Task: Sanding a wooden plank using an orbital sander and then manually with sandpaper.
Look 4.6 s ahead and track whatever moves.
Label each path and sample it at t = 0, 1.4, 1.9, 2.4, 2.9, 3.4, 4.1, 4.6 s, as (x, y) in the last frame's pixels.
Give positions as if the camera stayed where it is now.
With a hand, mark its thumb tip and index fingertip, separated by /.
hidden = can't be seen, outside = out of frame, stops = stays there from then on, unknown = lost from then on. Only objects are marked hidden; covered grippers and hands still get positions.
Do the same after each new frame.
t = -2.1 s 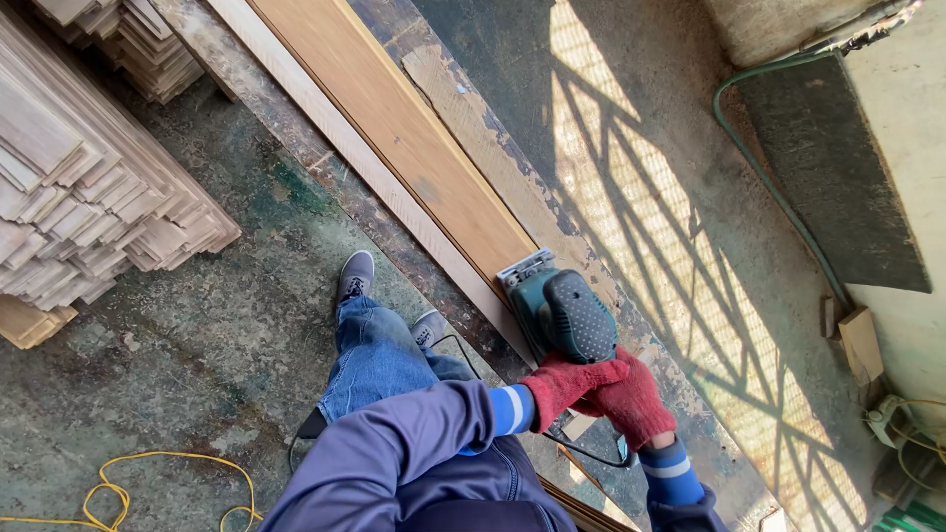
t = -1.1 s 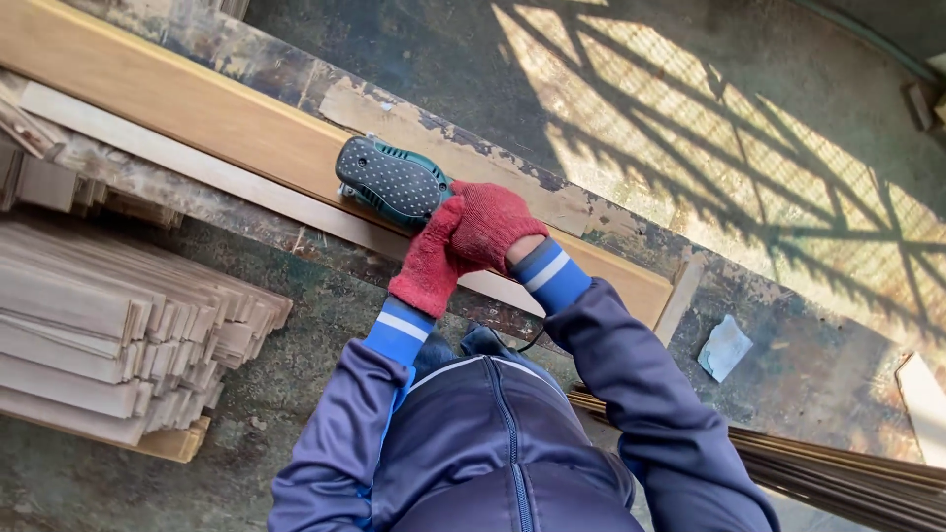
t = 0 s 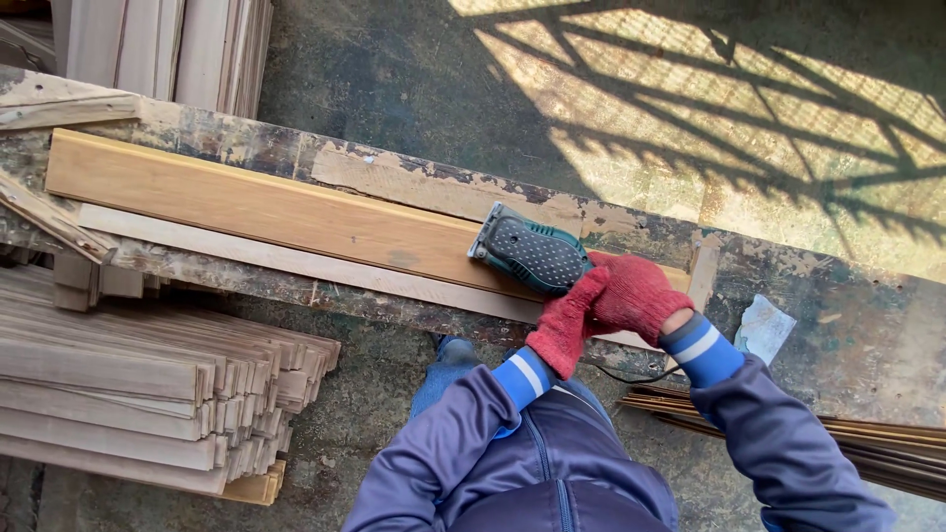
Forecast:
teal and black orbital sander: (532, 253) (475, 222) (589, 271) (633, 286) (515, 259) (372, 236) (487, 245) (629, 259)
left hand: (611, 271)/(599, 269) (544, 231)/(533, 242) (684, 296)/(640, 293) (716, 309)/(693, 320) (586, 272)/(571, 271) (428, 223)/(422, 237) (553, 237)/(547, 251) (717, 260)/(716, 292)
right hand: (586, 277)/(590, 283) (521, 254)/(535, 259) (630, 304)/(635, 303) (691, 325)/(689, 313) (556, 284)/(559, 279) (439, 279)/(452, 253) (529, 280)/(540, 257) (685, 321)/(693, 296)

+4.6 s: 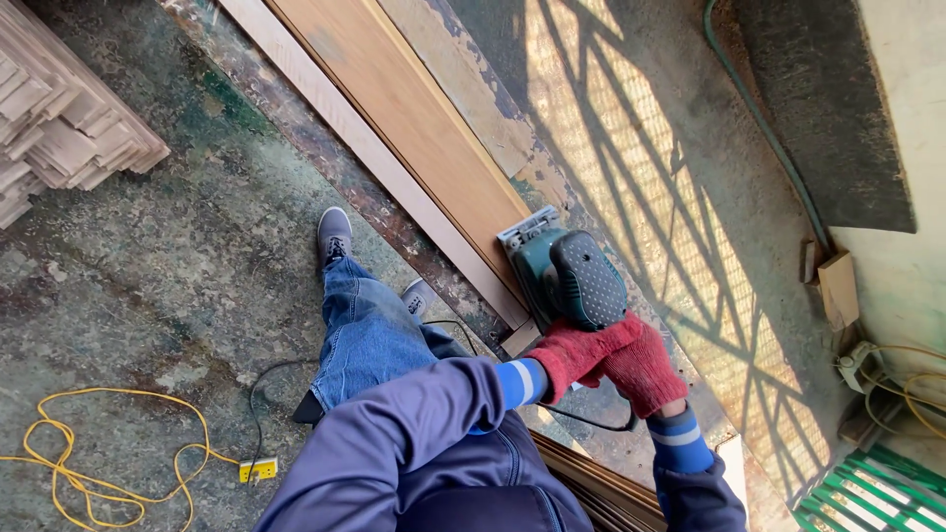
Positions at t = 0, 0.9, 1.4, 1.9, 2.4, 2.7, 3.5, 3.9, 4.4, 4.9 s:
teal and black orbital sander: (569, 276) (453, 187) (508, 245) (587, 319) (538, 260) (462, 187) (498, 196) (579, 268) (598, 294) (517, 200)
left hand: (638, 323)/(613, 347) (533, 225)/(500, 232) (581, 290)/(562, 307) (650, 376)/(620, 395) (601, 312)/(578, 336) (534, 220)/(512, 241) (599, 219)/(548, 240) (652, 314)/(616, 334) (660, 344)/(628, 365) (624, 259)/(549, 257)
right hand: (574, 355)/(592, 340) (493, 256)/(500, 226) (533, 316)/(546, 298) (597, 391)/(618, 380) (561, 319)/(577, 305) (490, 223)/(495, 251) (534, 260)/(549, 276) (588, 344)/(607, 350) (615, 354)/(624, 366) (536, 275)/(551, 259)

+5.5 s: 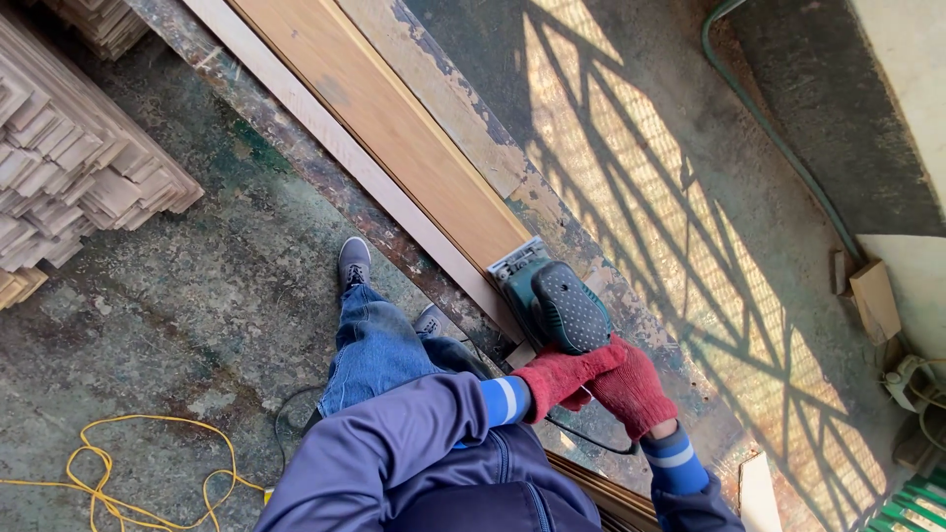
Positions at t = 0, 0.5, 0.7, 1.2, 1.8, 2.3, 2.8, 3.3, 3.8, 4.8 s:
teal and black orbital sander: (554, 301) (500, 221) (463, 197) (525, 274) (521, 257) (451, 190) (387, 137) (336, 65) outside outside
left hand: (622, 354)/(603, 375) (570, 259)/(551, 289) (547, 244)/(508, 250) (592, 320)/(573, 346) (572, 300)/(555, 325) (516, 227)/(502, 254) (448, 168)/(446, 202) (390, 92)/(399, 138) outside/(295, 28) outside
right hand: (579, 364)/(586, 349) (526, 280)/(539, 249) (497, 257)/(509, 217) (543, 340)/(560, 309) (533, 324)/(550, 312) (473, 263)/(496, 253) (400, 211)/(431, 199) (358, 152)/(391, 141) (252, 52)/(287, 36) outside

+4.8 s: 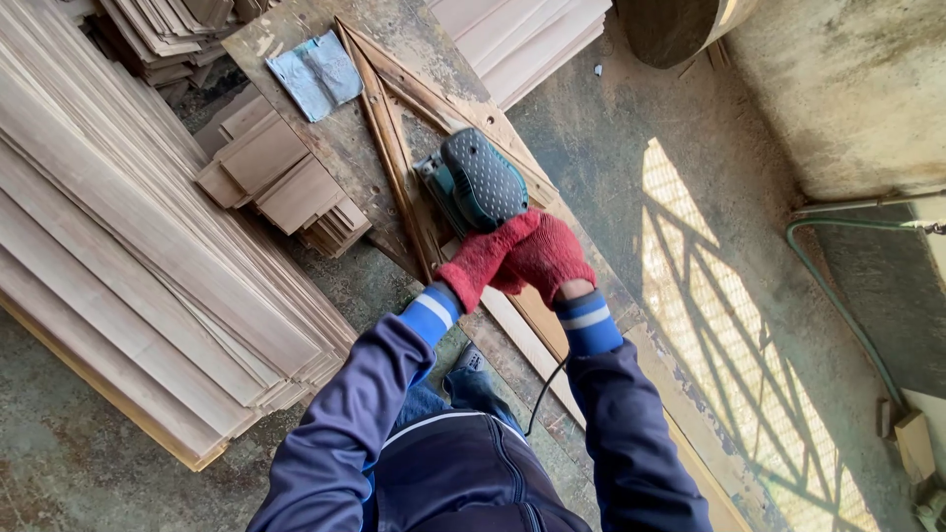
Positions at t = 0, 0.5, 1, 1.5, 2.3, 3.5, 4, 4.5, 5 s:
teal and black orbital sander: (475, 182) (496, 207) (566, 303) (669, 431) (665, 401) (659, 417) (580, 299) (592, 327) (664, 441)
left hand: (540, 214)/(518, 230) (554, 246)/(531, 258) (619, 349)/(592, 344) (728, 489)/(699, 509) (764, 471)/(685, 442) (724, 479)/(681, 485) (642, 339)/(611, 349) (655, 366)/(620, 370) (731, 513)/(707, 522)
right hand: (499, 236)/(515, 212) (509, 264)/(528, 246) (574, 366)/(588, 350) (669, 531)/(680, 514) (679, 443)/(667, 437) (676, 484)/(682, 486) (606, 356)/(617, 347) (619, 395)/(629, 388) (681, 515)/(688, 495)

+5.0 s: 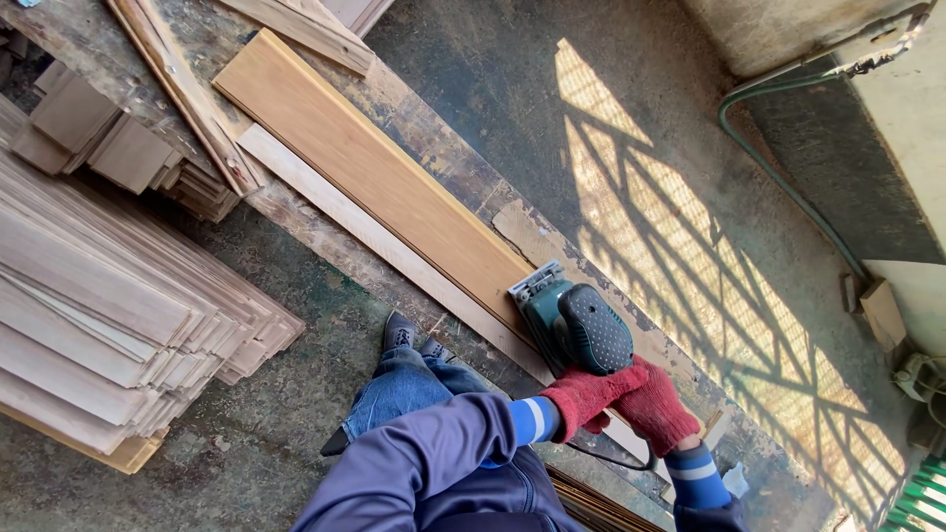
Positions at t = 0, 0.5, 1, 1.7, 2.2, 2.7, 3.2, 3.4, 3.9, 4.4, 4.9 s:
teal and black orbital sander: (578, 324) (496, 248) (369, 144) (479, 236) (473, 242) (401, 168) (334, 109) (323, 90) (301, 79) (303, 55) (357, 104)
left hand: (638, 375)/(626, 393) (567, 282)/(549, 311) (438, 167)/(431, 195) (543, 261)/(526, 276) (542, 262)/(524, 278) (472, 193)/(463, 228) (411, 125)/(406, 156) (385, 100)/(392, 136) (377, 98)/(385, 127) (388, 91)/(389, 109) (426, 118)/(432, 159)
right hand: (601, 392)/(609, 373) (519, 307)/(538, 304) (431, 219)/(446, 217) (511, 303)/(523, 288) (494, 298)/(518, 296) (419, 231)/(451, 218) (358, 191)/(395, 158) (372, 184)/(391, 150) (332, 147)/(359, 119) (350, 125)/(365, 108) (382, 173)/(407, 154)

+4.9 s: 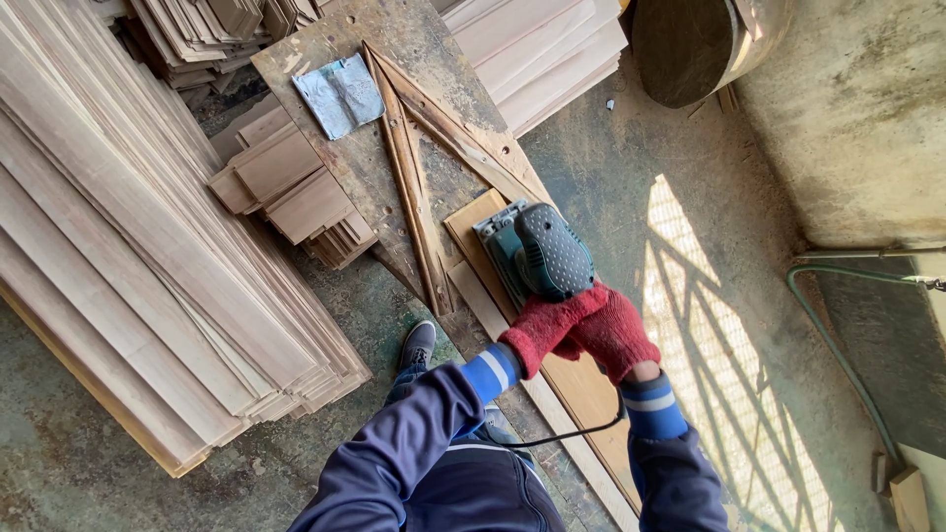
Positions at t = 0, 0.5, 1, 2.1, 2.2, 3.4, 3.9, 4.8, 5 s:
teal and black orbital sander: (541, 253) (549, 306) (509, 239) (498, 211) (505, 209) (574, 381) (581, 393) (576, 403) (617, 449)
left hand: (607, 293)/(582, 308) (623, 368)/(596, 367) (577, 281)/(550, 286) (572, 268)/(539, 262) (574, 257)/(545, 258) (631, 451)/(623, 443) (641, 471)/(625, 465) (598, 428)/(579, 428) (671, 488)/(630, 479)
right hand: (553, 323)/(570, 305) (578, 381)/(582, 359) (532, 308)/(544, 295) (527, 267)/(533, 253) (527, 265)/(534, 251) (585, 454)/(595, 434) (596, 469)/(602, 442) (593, 473)/(590, 463) (624, 507)/(617, 498)

